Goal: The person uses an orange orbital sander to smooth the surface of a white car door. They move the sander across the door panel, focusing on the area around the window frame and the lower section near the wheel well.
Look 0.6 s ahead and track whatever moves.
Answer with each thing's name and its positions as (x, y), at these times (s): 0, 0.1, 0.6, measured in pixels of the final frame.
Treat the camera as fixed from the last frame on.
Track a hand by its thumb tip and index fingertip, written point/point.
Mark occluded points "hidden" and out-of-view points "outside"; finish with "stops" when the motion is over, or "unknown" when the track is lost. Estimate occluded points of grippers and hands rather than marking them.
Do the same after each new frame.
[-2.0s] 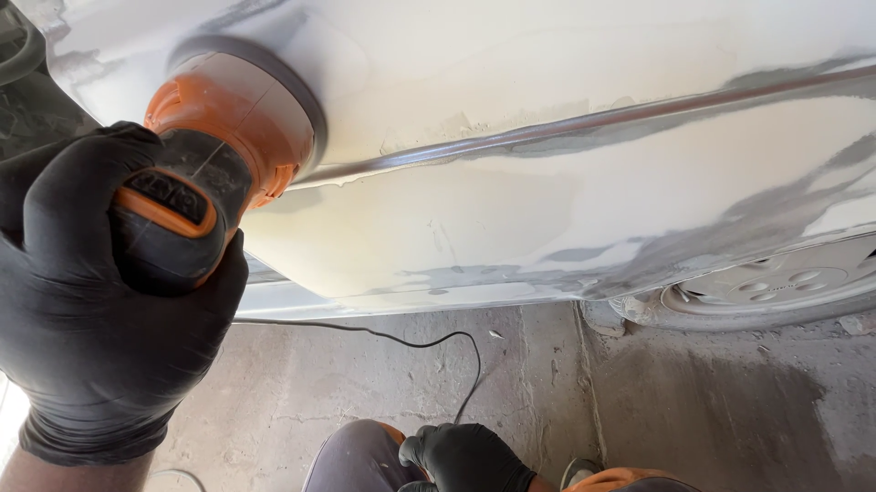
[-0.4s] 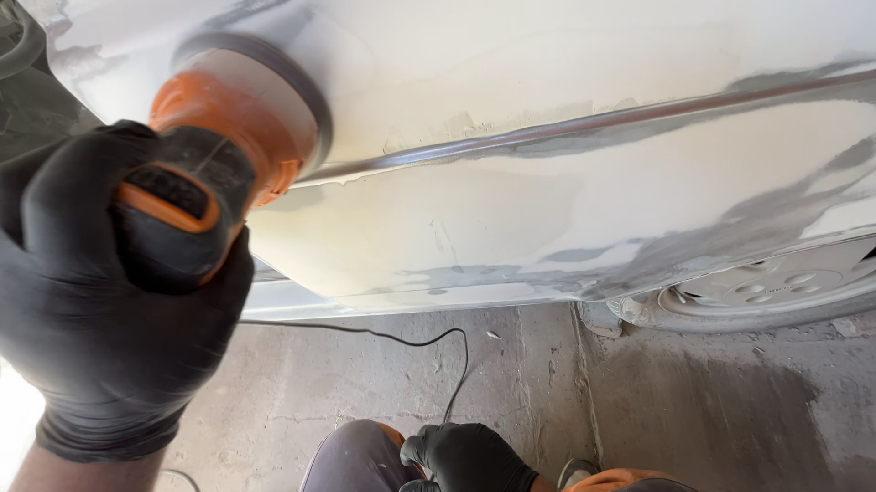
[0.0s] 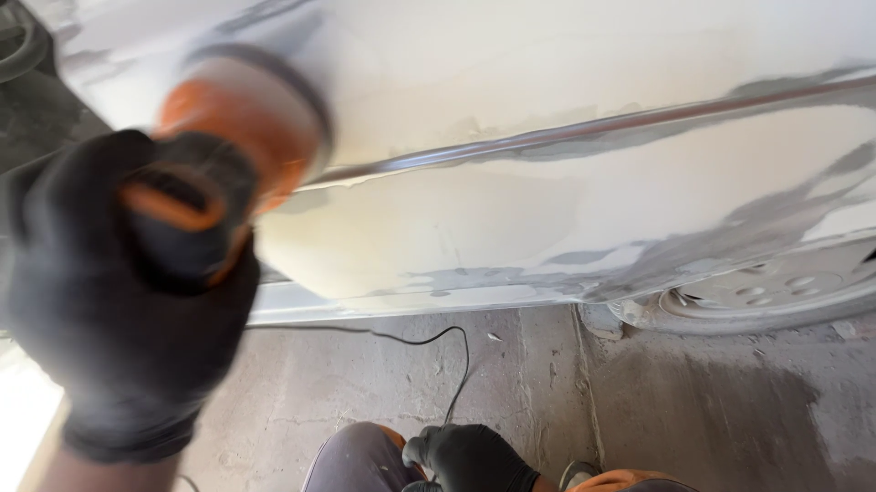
orange orbital sander: (226, 160) (265, 139) (350, 189)
left hand: (225, 216)/(136, 145) (272, 235)/(180, 122) (400, 255)/(319, 161)

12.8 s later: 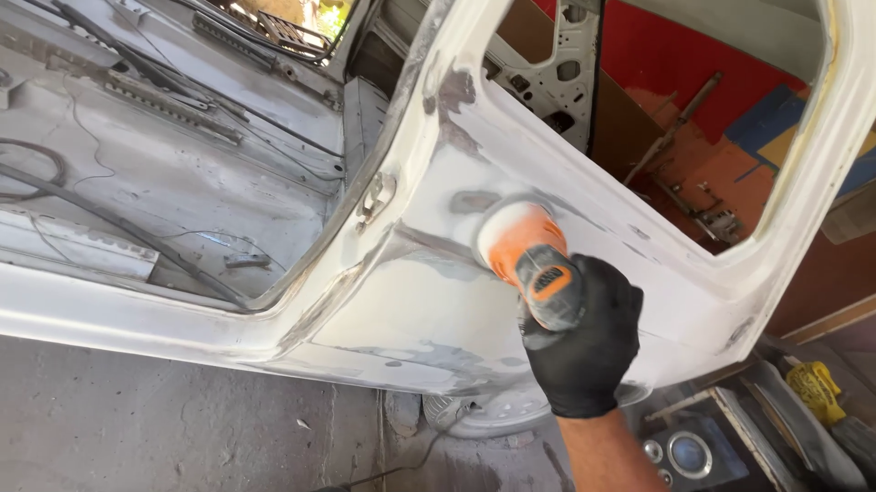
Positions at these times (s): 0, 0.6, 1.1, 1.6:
orange orbital sander: (531, 260) (484, 250) (607, 293) (664, 321)
right hand: (534, 297)/(577, 262) (503, 315)/(518, 249) (608, 328)/(652, 297) (657, 333)/(705, 328)

